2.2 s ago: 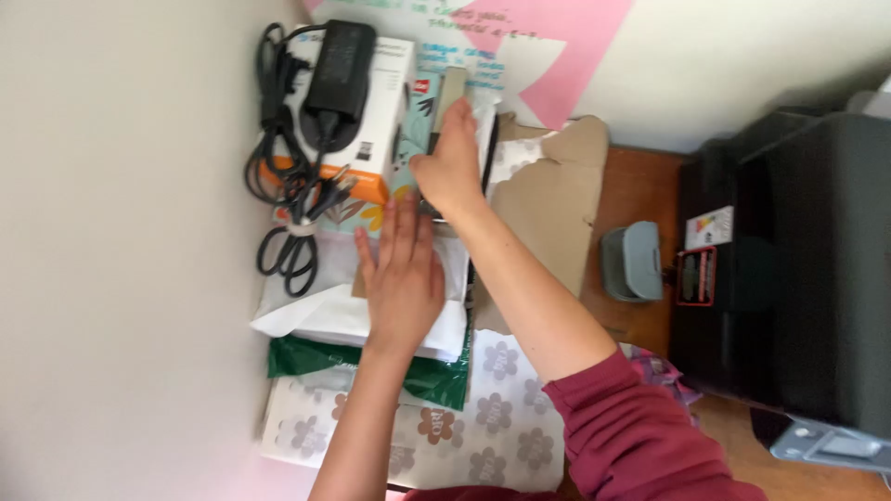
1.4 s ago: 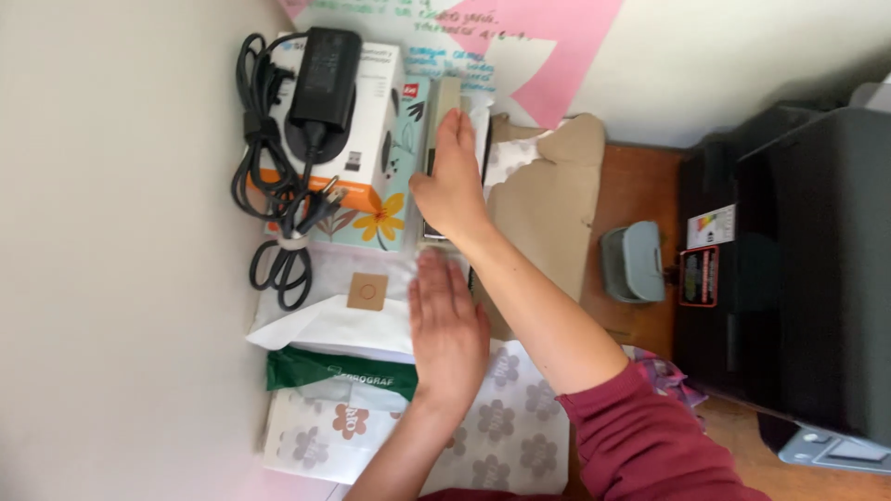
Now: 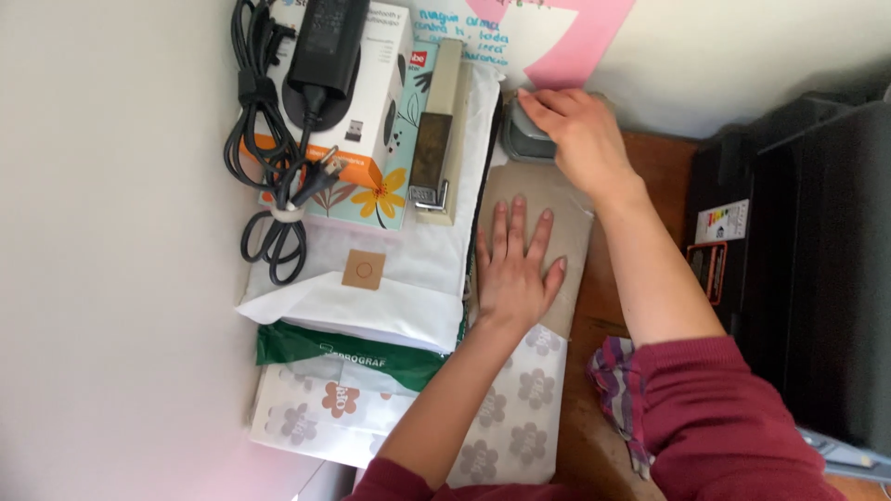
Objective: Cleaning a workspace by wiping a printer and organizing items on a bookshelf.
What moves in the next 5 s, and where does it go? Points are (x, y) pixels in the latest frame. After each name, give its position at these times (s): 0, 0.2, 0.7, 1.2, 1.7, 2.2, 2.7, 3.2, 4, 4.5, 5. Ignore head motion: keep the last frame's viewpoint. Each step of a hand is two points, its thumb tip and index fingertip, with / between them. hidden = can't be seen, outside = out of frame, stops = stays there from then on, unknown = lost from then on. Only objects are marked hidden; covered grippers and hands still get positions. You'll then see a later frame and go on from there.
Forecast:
small gray case: (532, 132) (528, 117) (534, 108) stops
purple and pink striped cloth: (615, 392) (615, 392) (615, 392) (635, 347) (651, 162) (698, 144) outside outside (624, 186) (627, 374) (754, 421)
left hand: (562, 261)/(547, 210) (564, 258)/(547, 207) (561, 263)/(548, 212) (538, 368)/(534, 321) (316, 204)/(276, 144) (323, 183)/(277, 121) (481, 65)/outside (470, 120)/(445, 49) (459, 324)/(412, 271) (624, 419)/(636, 373) outside
right hand: (561, 132)/(522, 94) (539, 119)/(514, 82) (623, 381)/(631, 327) (610, 405)/(609, 363) (618, 165)/(624, 132) (732, 135)/(739, 102) outside outside (670, 160)/(651, 138) (572, 420)/(587, 380) (747, 493)/(752, 459)

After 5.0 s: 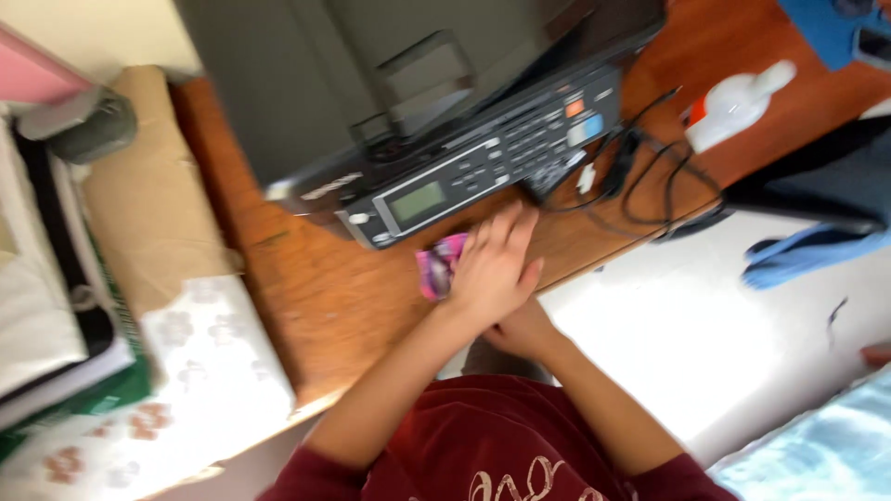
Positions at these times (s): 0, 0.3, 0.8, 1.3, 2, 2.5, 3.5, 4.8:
black power adapter with barcode label and cables: (592, 170) (588, 175) (591, 166) (658, 157) outside outside outside outside
left hand: (536, 258)/(533, 216) (557, 210)/(530, 183) (589, 183)/(535, 160) (650, 190)/(589, 143) (168, 402)/(118, 378) outside outside outside
right hand: (478, 324)/(468, 295) (652, 189)/(679, 167) (598, 187)/(606, 168) (656, 209)/(714, 99) outside outside outside outside

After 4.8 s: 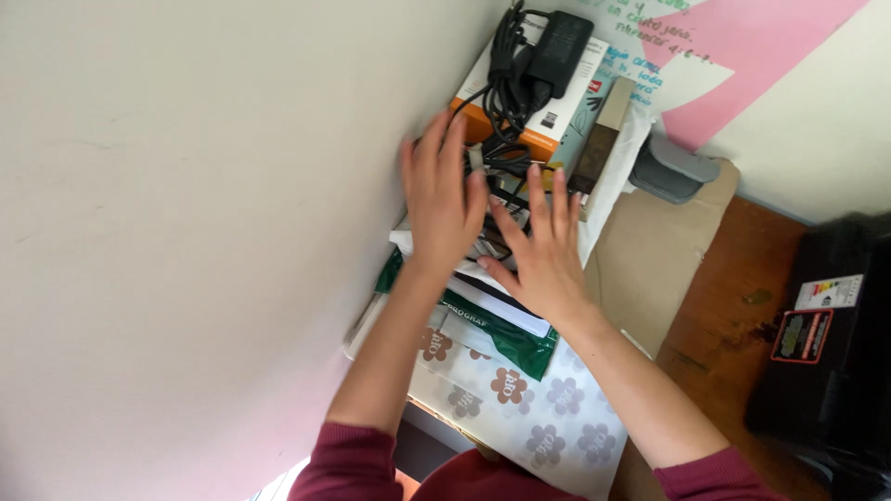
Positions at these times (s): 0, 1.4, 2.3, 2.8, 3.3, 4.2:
black power adapter with barcode label and cables: (501, 206) (487, 207) (505, 193) (505, 193) (505, 193) (521, 213)
left hand: (475, 181)/(459, 120) (497, 272)/(454, 225) (447, 298)/(406, 263) (509, 291)/(488, 250) (472, 305)/(445, 267) (410, 280)/(441, 277)
right hand: (478, 261)/(491, 201) (546, 222)/(557, 189) (558, 282)/(612, 231) (723, 466)/(719, 460) (614, 193)/(566, 180) (523, 245)/(539, 197)

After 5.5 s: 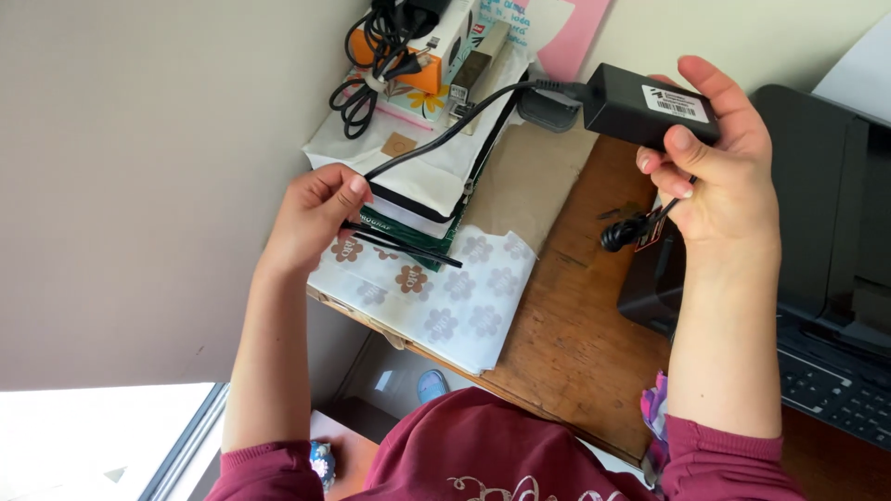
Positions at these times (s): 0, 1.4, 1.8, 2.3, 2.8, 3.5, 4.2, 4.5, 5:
black power adapter with barcode label and cables: (649, 111) (556, 190) (562, 203) (502, 291) (520, 326) (505, 290) (512, 313) (510, 300) (564, 333)
left hand: (362, 178)/(366, 201) (378, 203)/(392, 164) (402, 209)/(402, 227) (410, 205)/(419, 215) (426, 218)/(435, 225) (412, 195)/(435, 208) (473, 191)/(450, 167) (439, 171)/(454, 168) (484, 220)/(504, 205)
right hand: (679, 127)/(689, 72) (581, 203)/(576, 177) (581, 222)/(581, 184) (492, 318)/(476, 261) (535, 226)/(508, 223) (599, 264)/(601, 217) (527, 298)/(527, 303) (566, 336)/(570, 347) (561, 276)/(564, 273)

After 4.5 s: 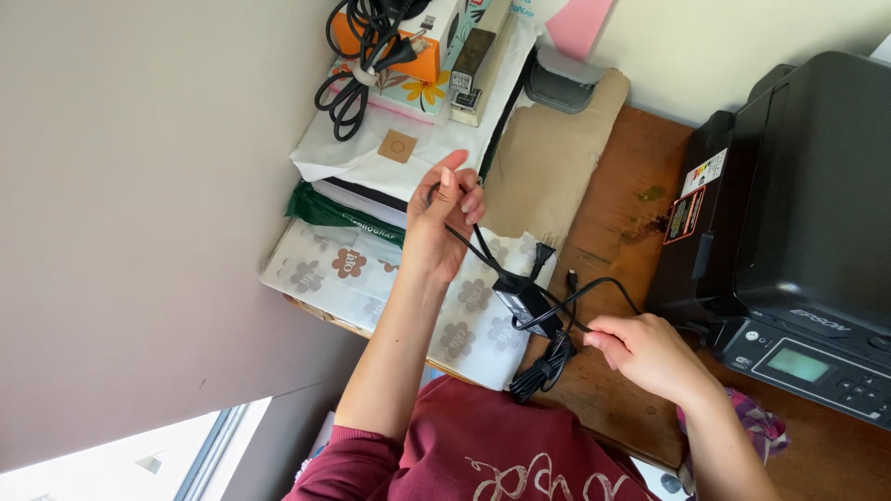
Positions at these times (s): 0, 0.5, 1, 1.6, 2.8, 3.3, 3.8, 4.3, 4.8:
black power adapter with barcode label and cables: (529, 303) (588, 334) (568, 291) (555, 286) (544, 274) (558, 287) (558, 282) (541, 277) (534, 278)
left hand: (445, 171)/(461, 165) (498, 221)/(516, 196) (507, 213)/(532, 216) (548, 229)/(554, 237) (527, 215)/(544, 221) (582, 281)/(564, 235) (574, 257)/(578, 223) (544, 189)/(547, 212) (501, 179)/(507, 204)
right hand: (590, 336)/(594, 346) (583, 274)/(586, 270) (631, 370)/(616, 350) (633, 243)/(638, 234) (556, 243)/(561, 195) (607, 238)/(640, 251) (558, 230)/(563, 168) (527, 296)/(552, 256) (597, 310)/(588, 281)

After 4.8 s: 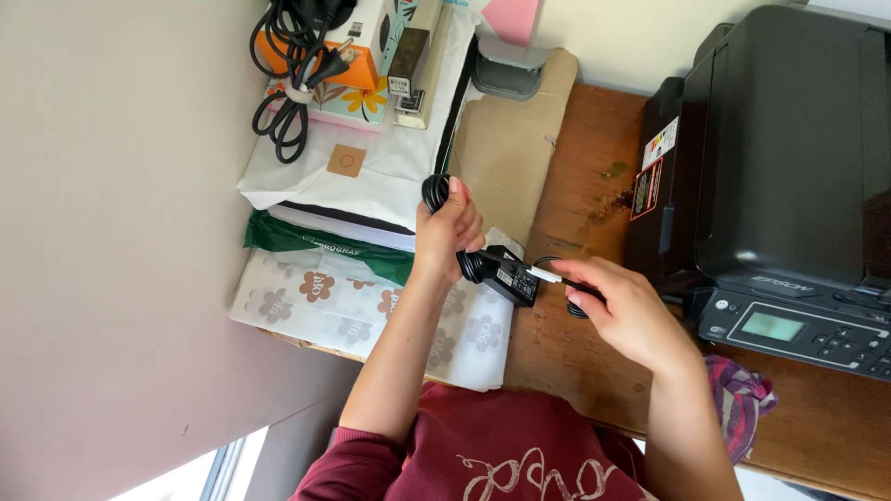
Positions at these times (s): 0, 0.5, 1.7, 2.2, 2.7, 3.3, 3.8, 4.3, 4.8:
black power adapter with barcode label and cables: (504, 273) (508, 270) (473, 264) (475, 280) (427, 228) (460, 240) (360, 135) (371, 139) (383, 145)
black power adapter with gray-strapped cord: (306, 42) (306, 42) (306, 42) (306, 42) (306, 42) (306, 42) (317, 13) outside (299, 9)
left hand: (456, 177)/(466, 202) (463, 176)/(465, 209) (435, 186)/(448, 192) (402, 209)/(436, 210) (462, 219)/(436, 186) (412, 209)/(381, 166) (306, 142)/(278, 91) (228, 71)/(205, 14) (244, 153)/(189, 109)
right hand: (571, 296)/(558, 267) (575, 293)/(575, 272) (592, 336)/(595, 280) (498, 269)/(484, 223) (446, 243)/(445, 203) (433, 210)/(433, 127) (367, 144)/(322, 55) (285, 126)/(268, 97) (305, 134)/(293, 113)

